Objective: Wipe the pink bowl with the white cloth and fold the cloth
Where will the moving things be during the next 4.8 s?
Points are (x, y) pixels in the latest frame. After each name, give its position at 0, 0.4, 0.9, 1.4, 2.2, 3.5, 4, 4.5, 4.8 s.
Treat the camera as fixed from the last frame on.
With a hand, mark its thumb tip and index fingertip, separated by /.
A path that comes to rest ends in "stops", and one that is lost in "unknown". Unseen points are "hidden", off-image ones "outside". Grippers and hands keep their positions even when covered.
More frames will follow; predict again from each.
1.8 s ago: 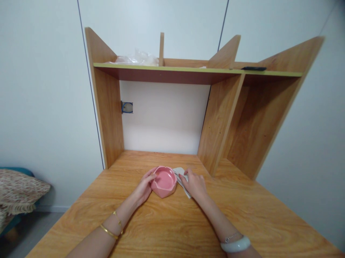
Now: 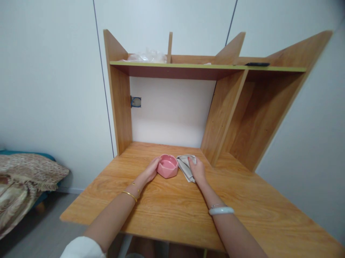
white cloth: (186, 167) (188, 167) (186, 165) (177, 165) (180, 166) (181, 165) stops
left hand: (163, 159)/(165, 158) (163, 159)/(164, 157) (162, 159)/(165, 157) (163, 159)/(165, 156) (169, 163)/(168, 154) (172, 167)/(167, 159) (172, 170)/(168, 158) stops
right hand: (190, 158)/(188, 159) (194, 157)/(196, 156) (190, 155)/(194, 152) (176, 160)/(172, 158) (177, 167)/(179, 157) (179, 165)/(183, 158) (179, 166)/(183, 157) (180, 165)/(184, 152) (181, 165)/(185, 153)

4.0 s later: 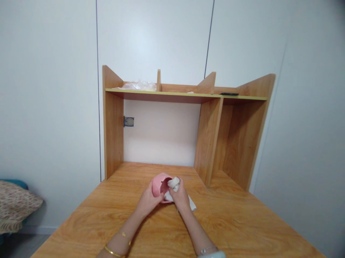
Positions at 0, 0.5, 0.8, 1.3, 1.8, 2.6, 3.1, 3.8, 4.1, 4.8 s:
pink faceted bowl: (162, 187) (163, 190) (163, 190) (165, 185) (163, 185) (163, 186) (163, 188) (161, 189) (162, 189) (162, 195)
left hand: (164, 194)/(160, 179) (163, 197)/(160, 179) (164, 198)/(160, 178) (170, 201)/(161, 178) (166, 197)/(159, 177) (166, 197)/(159, 178) (162, 196)/(156, 177) (161, 193)/(156, 177) stops

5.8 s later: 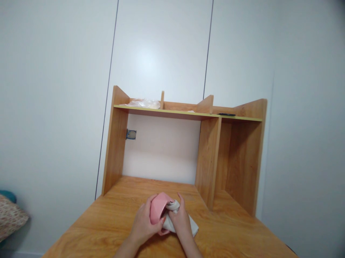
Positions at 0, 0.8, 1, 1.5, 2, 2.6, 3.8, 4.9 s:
left hand: (162, 219)/(157, 197) (160, 212)/(152, 190) (165, 218)/(151, 189) (162, 222)/(159, 196) (156, 227)/(164, 200) (158, 226)/(166, 200) (161, 220)/(158, 194) (161, 212)/(156, 194)

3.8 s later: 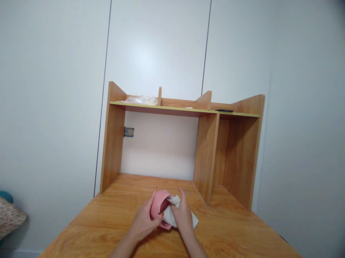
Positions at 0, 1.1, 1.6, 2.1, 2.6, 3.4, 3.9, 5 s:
pink faceted bowl: (161, 208) (161, 206) (165, 200) (163, 203) (162, 208) (158, 203) (146, 194) (159, 196)
white cloth: (172, 211) (172, 212) (173, 209) (172, 211) (173, 210) (173, 207) (170, 211) (165, 211)
left hand: (160, 216)/(157, 191) (160, 209)/(154, 190) (167, 221)/(160, 195) (164, 218)/(158, 196) (165, 221)/(162, 200) (157, 206)/(154, 199) (141, 193)/(144, 200) (157, 200)/(156, 199)
right hand: (174, 204)/(179, 189) (174, 204)/(177, 190) (176, 201)/(180, 191) (173, 203)/(178, 191) (175, 202)/(181, 189) (178, 198)/(180, 189) (171, 203)/(173, 196) (167, 197)/(170, 189)

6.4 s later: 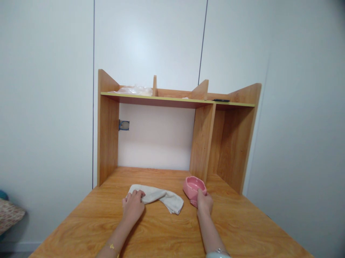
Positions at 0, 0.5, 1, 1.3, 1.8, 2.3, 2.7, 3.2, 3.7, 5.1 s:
left hand: (138, 204)/(144, 197) (139, 204)/(145, 198) (140, 199)/(142, 194) (135, 190)/(130, 185) (137, 191)/(129, 187) (135, 195)/(133, 193) (142, 203)/(146, 194) (130, 199)/(134, 193) (130, 200)/(133, 194) (129, 195)/(131, 182)
right hand: (200, 189)/(200, 191) (197, 187)/(201, 191) (187, 186)/(185, 180) (174, 197)/(174, 197) (177, 189)/(174, 189) (178, 187)/(174, 184) (182, 187)/(180, 178) (177, 189)/(177, 177) (178, 197)/(175, 196) (176, 192)/(173, 190)

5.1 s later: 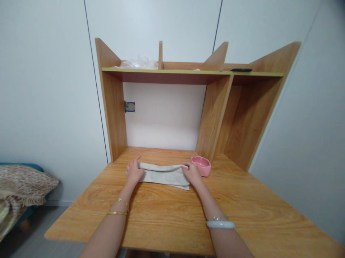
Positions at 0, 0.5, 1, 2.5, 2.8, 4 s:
white cloth: (163, 175) (164, 174) (162, 179) (174, 176) (176, 175) (166, 179)
left hand: (140, 169)/(141, 160) (142, 165)/(143, 164) (140, 167)/(142, 174) (167, 187)/(176, 185) (160, 177)/(167, 174) (154, 167)/(156, 165)
right hand: (183, 168)/(180, 166) (184, 168)/(182, 167) (181, 173)/(180, 180) (186, 159)/(188, 156) (191, 156)/(193, 154) (173, 165)/(171, 165)

